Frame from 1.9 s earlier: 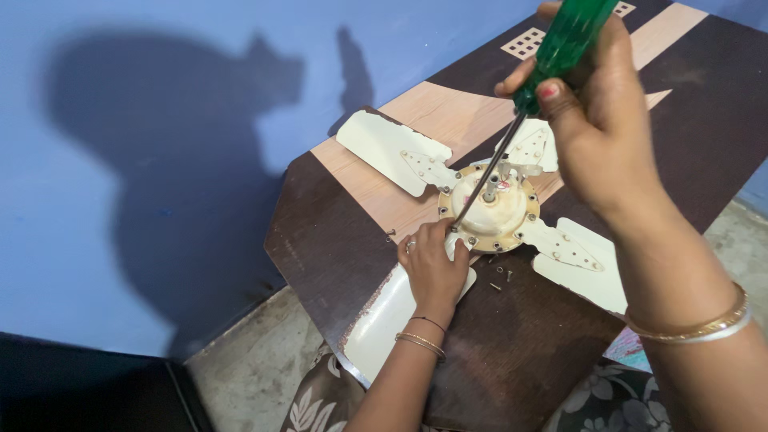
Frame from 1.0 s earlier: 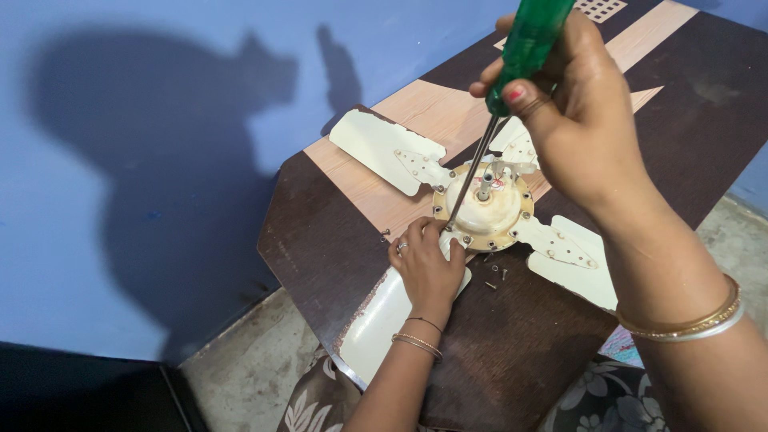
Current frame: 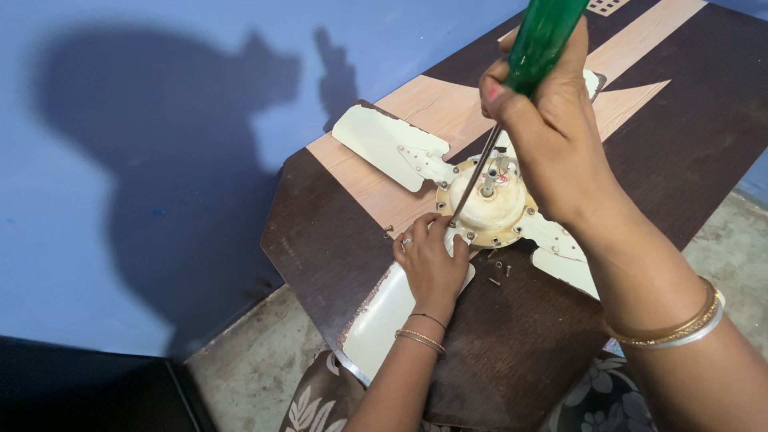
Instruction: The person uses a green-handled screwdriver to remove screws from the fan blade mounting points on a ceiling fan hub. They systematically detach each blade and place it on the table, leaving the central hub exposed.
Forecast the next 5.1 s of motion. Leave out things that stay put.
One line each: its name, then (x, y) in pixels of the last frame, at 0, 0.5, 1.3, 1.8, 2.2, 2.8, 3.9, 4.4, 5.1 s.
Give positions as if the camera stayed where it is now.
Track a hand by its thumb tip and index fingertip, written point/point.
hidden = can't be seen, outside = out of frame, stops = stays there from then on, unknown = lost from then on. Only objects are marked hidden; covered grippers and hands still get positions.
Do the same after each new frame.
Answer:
green-handled screwdriver: (514, 94) (498, 87) (485, 109) (659, 170) (633, 193) (640, 190) (657, 195) (652, 196) (646, 200)
cream fan blade: (384, 322) (386, 320) (386, 319) (382, 317) (372, 309) (370, 311) (370, 310) (368, 309) (396, 295)
small metal screw: (451, 224) (456, 223) (453, 221) (455, 222) (452, 221) (450, 220) (446, 223) (445, 220) (393, 218)
left hand: (459, 239)/(446, 221) (452, 233)/(450, 222) (453, 234)/(449, 220) (453, 233)/(453, 218) (449, 230)/(450, 224) (446, 229)/(448, 218) (447, 228)/(442, 224) (445, 222)/(441, 218) (391, 219)/(389, 215)
right hand: (491, 87)/(520, 27) (478, 88)/(491, 32) (466, 119)/(464, 108) (700, 180)/(676, 167) (673, 198)/(654, 192) (676, 200)/(655, 188) (694, 208)/(667, 180) (690, 204)/(666, 185) (682, 216)/(658, 188)

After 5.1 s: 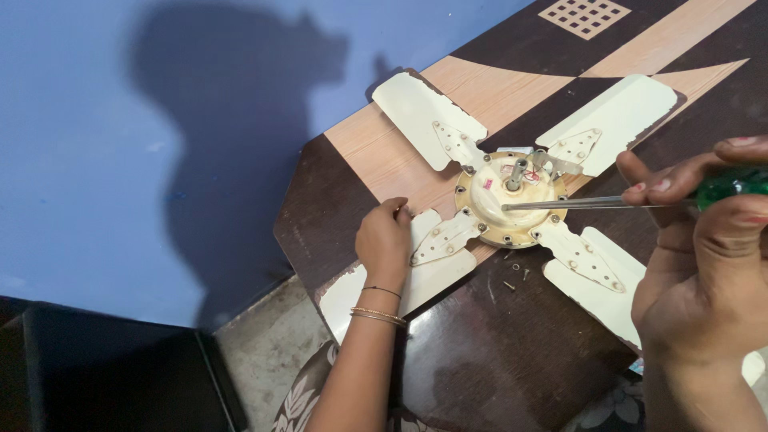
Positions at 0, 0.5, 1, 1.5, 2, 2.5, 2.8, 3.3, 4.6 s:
green-handled screwdriver: (690, 198) (704, 199) (694, 203) (696, 208) (689, 203) (640, 199) (629, 188) (521, 99) (530, 78)
cream fan blade: (406, 286) (379, 297) (383, 302) (416, 293) (382, 301) (398, 309) (397, 307) (394, 306) (400, 309)
small metal screw: (406, 206) (413, 207) (421, 208) (430, 209) stops
left hand: (404, 208)/(402, 203) (470, 216)/(468, 209) (465, 208)/(459, 208) (407, 209)/(406, 208) (473, 219)/(462, 209) (493, 238)/(487, 232) stops
right hand: (736, 219)/(706, 184) (763, 223)/(720, 185) (761, 218)/(714, 177) (749, 226)/(698, 188) (749, 223)/(698, 180) (678, 208)/(648, 172) (668, 190)/(644, 146) (512, 96)/(481, 78) (528, 54)/(516, 9)

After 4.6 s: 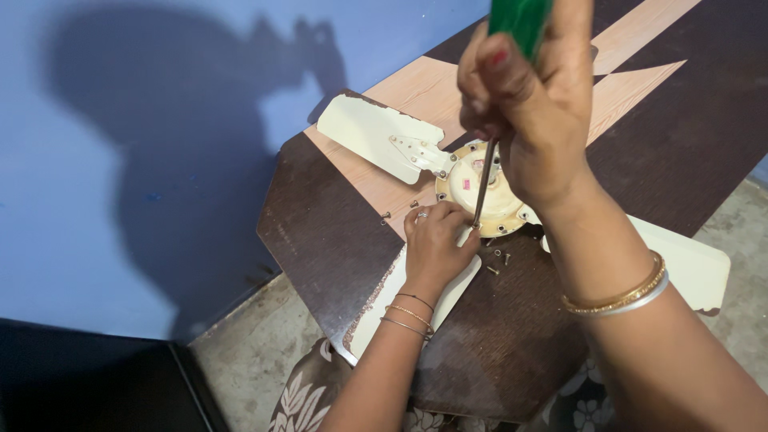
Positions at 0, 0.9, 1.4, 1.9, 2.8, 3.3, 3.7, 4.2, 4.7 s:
green-handled screwdriver: (504, 78) (657, 186) (679, 234) (671, 236) (683, 247) (636, 172) (590, 159) (585, 152) (569, 144)
right hand: (501, 56)/(490, 17) outside/(705, 140) outside/(720, 170) (765, 212)/(710, 170) outside/(719, 200) (756, 152)/(678, 107) (728, 116)/(645, 82) (721, 112)/(635, 87) (687, 103)/(602, 89)

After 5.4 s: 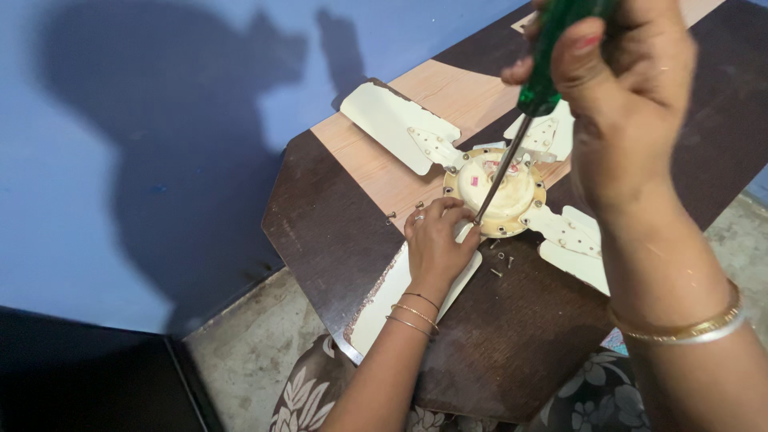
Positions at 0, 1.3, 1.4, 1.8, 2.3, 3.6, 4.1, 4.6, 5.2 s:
green-handled screwdriver: (535, 103) (697, 215) (675, 188) (624, 162) (603, 160) (561, 142) (712, 140) (694, 240) (690, 235)
right hand: (596, 70)/(567, 41) outside/(751, 184) (765, 208)/(733, 161) (750, 144)/(708, 93) (750, 139)/(702, 88) (722, 104)/(652, 75) outside/(708, 85) outside/(702, 217) outside/(699, 220)

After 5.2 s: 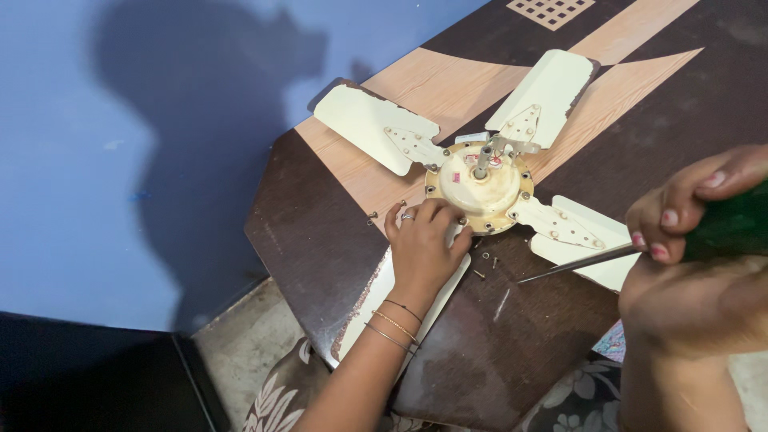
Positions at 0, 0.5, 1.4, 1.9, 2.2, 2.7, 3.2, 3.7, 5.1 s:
green-handled screwdriver: (678, 240) (676, 245) (671, 244) (665, 245) (665, 244) (660, 246) (671, 255) (687, 253) (634, 219)
cream fan blade: (374, 306) (373, 302) (373, 298) (375, 300) (375, 300) (403, 311) (402, 312) (420, 314) (435, 324)
right hand: outside/(690, 220) outside/(685, 224) outside/(679, 226) outside/(675, 224) outside/(672, 225) outside/(668, 227) outside/(673, 235) outside/(667, 267) (727, 257)/(644, 229)

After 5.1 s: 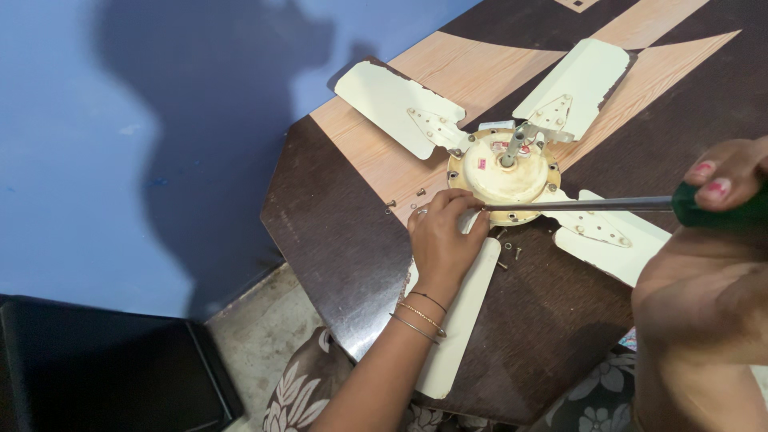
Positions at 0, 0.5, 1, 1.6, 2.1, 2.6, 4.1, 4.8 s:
green-handled screwdriver: (678, 203) (580, 73) (536, 81) (651, 100) (664, 190) (659, 176) (656, 188) (662, 185)
left hand: (486, 215)/(479, 209) (480, 215)/(473, 208) (480, 213)/(471, 207) (479, 211)/(472, 204) (480, 211)/(474, 204) (486, 207)/(469, 193) (480, 211)/(476, 203) (481, 213)/(478, 203)
right hand: outside/(687, 214) outside/(616, 18) (544, 40)/outside outside/(735, 8) outside/(729, 112) (743, 166)/(705, 93) (744, 172)/(696, 106) (754, 177)/(701, 117)

